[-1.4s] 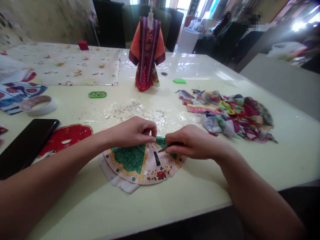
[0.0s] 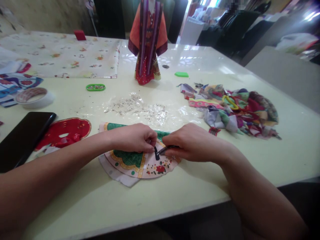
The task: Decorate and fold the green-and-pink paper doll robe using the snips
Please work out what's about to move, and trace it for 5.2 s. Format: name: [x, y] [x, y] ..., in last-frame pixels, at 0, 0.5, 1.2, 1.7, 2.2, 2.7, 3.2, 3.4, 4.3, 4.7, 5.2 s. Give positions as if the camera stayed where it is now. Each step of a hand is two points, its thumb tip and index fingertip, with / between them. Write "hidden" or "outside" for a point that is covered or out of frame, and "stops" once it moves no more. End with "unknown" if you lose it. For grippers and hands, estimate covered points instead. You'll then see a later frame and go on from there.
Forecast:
small metal snips with dark green handles: [163, 150] [165, 147] [164, 148] [164, 147] [164, 147] [165, 147] [167, 147] [167, 147] [170, 144] [174, 117] [170, 121]
left hand: [151, 149]/[151, 150] [151, 152]/[150, 152] [154, 152]/[151, 152] [153, 153]/[150, 152] [153, 153]/[151, 151] [158, 152]/[149, 151] [158, 153]/[150, 151] [156, 153]/[151, 152] [154, 154]/[152, 154] [157, 140]/[152, 144] [150, 122]/[154, 125]
right hand: [167, 151]/[176, 150] [169, 148]/[179, 148] [169, 149]/[175, 149] [169, 148]/[175, 148] [169, 149]/[173, 148] [168, 149]/[173, 147] [169, 150]/[176, 146] [170, 149]/[176, 146] [172, 145]/[180, 142] [174, 120]/[181, 120] [170, 122]/[177, 123]

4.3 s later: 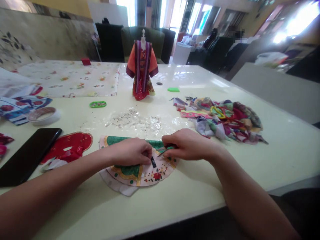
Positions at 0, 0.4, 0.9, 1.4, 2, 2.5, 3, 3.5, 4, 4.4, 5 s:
small metal snips with dark green handles: [164, 152] [167, 128] [164, 132] [162, 129] [160, 129] [159, 129] [159, 130] [159, 129] [162, 125] [164, 123] [161, 128]
left hand: [150, 162]/[148, 162] [152, 149]/[148, 153] [146, 133]/[150, 135] [151, 138]/[152, 138] [152, 138]/[152, 139] [152, 138]/[152, 140] [151, 138]/[152, 141] [152, 139]/[152, 141] [151, 139]/[152, 141] [150, 135]/[153, 137] [147, 132]/[153, 129]
right hand: [166, 153]/[173, 150] [167, 130]/[173, 131] [164, 132]/[170, 133] [163, 130]/[168, 130] [161, 130]/[166, 130] [161, 130]/[166, 131] [160, 130]/[165, 131] [160, 129]/[165, 130] [164, 126]/[168, 129] [164, 124]/[174, 130] [161, 127]/[170, 132]

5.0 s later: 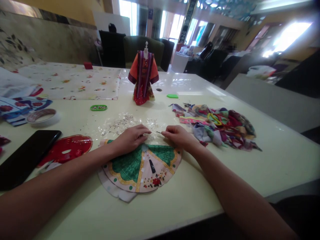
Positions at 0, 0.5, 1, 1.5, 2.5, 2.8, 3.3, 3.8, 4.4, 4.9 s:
small metal snips with dark green handles: [161, 133] [161, 132] [162, 132] [163, 129] [157, 133] [156, 133] [157, 133] [162, 138] [153, 146] [160, 137]
left hand: [148, 137]/[153, 134] [146, 132]/[149, 130] [143, 127]/[145, 124] [147, 130]/[148, 131] [149, 131]/[149, 133] [149, 131]/[149, 133] [150, 133]/[148, 135] [147, 135]/[149, 136] [144, 126]/[141, 126] [140, 135]/[139, 136]
right hand: [161, 132]/[170, 137] [161, 132]/[170, 137] [162, 132]/[170, 137] [163, 129]/[170, 136] [157, 135]/[164, 139] [157, 135]/[164, 140] [157, 135]/[164, 140] [163, 140]/[169, 143] [155, 147]/[162, 148] [161, 139]/[167, 142]

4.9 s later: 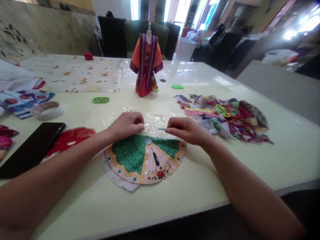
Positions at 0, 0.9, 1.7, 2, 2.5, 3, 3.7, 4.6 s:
small metal snips with dark green handles: [164, 129] [164, 152] [163, 154] [163, 154] [163, 154] [164, 155] [166, 154] [166, 144]
left hand: [143, 127]/[142, 128] [151, 149]/[155, 151] [147, 159]/[150, 162] [148, 160]/[149, 163] [149, 160]/[151, 163] [150, 168]/[155, 170] [149, 164]/[151, 166] [151, 155]/[150, 156]
right hand: [165, 131]/[171, 134] [166, 153]/[173, 152] [166, 154]/[173, 154] [166, 155]/[174, 154] [167, 156]/[174, 155] [168, 156]/[174, 155] [170, 155]/[176, 154] [168, 148]/[177, 146]

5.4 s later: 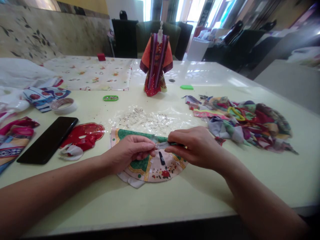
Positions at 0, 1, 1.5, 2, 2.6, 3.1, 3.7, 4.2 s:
small metal snips with dark green handles: [166, 143] [166, 144] [166, 144] [166, 146] [171, 153] [170, 154] [170, 155] [172, 152]
left hand: [156, 145]/[156, 149] [157, 146]/[157, 150] [156, 145]/[156, 150] [156, 148]/[158, 153] [155, 158]/[162, 161] [156, 160]/[162, 162] [158, 163]/[167, 161] [154, 164]/[164, 162]
right hand: [166, 148]/[176, 148] [168, 147]/[177, 148] [167, 147]/[177, 149] [169, 149]/[177, 150] [174, 153]/[183, 154] [175, 154]/[182, 156] [177, 154]/[180, 156] [176, 153]/[182, 153]

